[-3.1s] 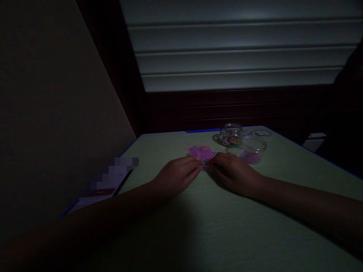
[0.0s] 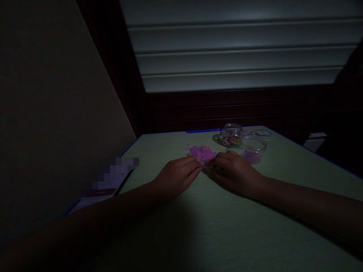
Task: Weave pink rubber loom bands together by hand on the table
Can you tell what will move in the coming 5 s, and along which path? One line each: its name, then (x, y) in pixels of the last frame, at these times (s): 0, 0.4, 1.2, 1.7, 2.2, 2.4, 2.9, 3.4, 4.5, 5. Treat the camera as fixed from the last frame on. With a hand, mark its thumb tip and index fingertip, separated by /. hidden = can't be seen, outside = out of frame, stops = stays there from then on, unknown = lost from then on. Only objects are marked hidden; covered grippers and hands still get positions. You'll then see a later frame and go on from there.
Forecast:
right hand: (211, 172)/(210, 170) (211, 171)/(210, 170) (228, 160)/(227, 158) (253, 143)/(250, 146) (221, 167)/(221, 168) (212, 172)/(212, 173) (210, 170)/(208, 171) (211, 167)/(210, 169) (216, 166)/(209, 164) (216, 167)/(209, 165)

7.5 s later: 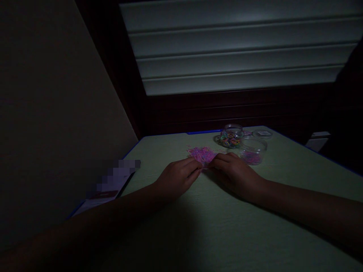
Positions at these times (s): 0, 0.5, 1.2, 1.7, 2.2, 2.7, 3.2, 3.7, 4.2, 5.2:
right hand: (212, 171)/(209, 170) (214, 169)/(210, 169) (213, 170)/(212, 170) (212, 171)/(210, 169) (212, 172)/(211, 172) (216, 175)/(215, 174) (236, 153)/(233, 152) (254, 138)/(252, 144) (228, 160)/(228, 160) (210, 175)/(206, 174)

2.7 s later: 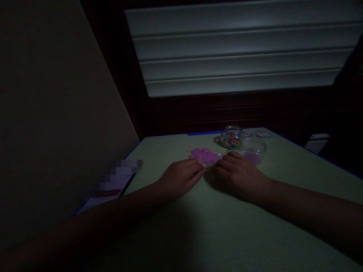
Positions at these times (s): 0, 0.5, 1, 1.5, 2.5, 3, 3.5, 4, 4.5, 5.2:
left hand: (201, 173)/(203, 173) (200, 174)/(202, 174) (200, 173)/(202, 174) (200, 173)/(203, 174) (201, 173)/(203, 174) (201, 173)/(203, 174) (201, 172)/(203, 174) (202, 171)/(207, 161) (202, 171)/(205, 169) (200, 172)/(202, 173)
right hand: (217, 175)/(216, 174) (236, 153)/(233, 153) (253, 139)/(252, 145) (228, 160)/(228, 161) (211, 174)/(207, 173) (211, 174)/(213, 174) (212, 170)/(213, 173) (214, 175)/(211, 174) (214, 175)/(211, 174) (211, 175)/(208, 170)

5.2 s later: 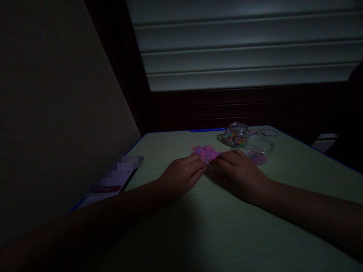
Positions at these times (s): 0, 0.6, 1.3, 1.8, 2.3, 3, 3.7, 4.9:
left hand: (204, 171)/(205, 171) (204, 171)/(207, 170) (204, 171)/(208, 169) (206, 172)/(209, 165) (205, 172)/(208, 169) (205, 172)/(207, 171) stops
right hand: (215, 175)/(212, 169) (217, 169)/(215, 169) (217, 169)/(217, 170) (217, 169)/(216, 170) (218, 169)/(216, 168) (218, 173)/(214, 166) (216, 171)/(212, 168) (242, 152)/(235, 151)

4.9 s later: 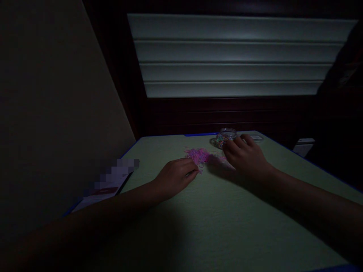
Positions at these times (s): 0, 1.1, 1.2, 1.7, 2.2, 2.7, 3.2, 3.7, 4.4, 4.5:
right hand: (229, 153)/(224, 153) (248, 140)/(247, 143) (243, 142)/(241, 144) (210, 172)/(209, 173) (207, 173)/(208, 175) (207, 173)/(207, 175) (206, 175)/(206, 175) (208, 174)/(206, 175) (209, 173)/(210, 175) (209, 172)/(210, 174)

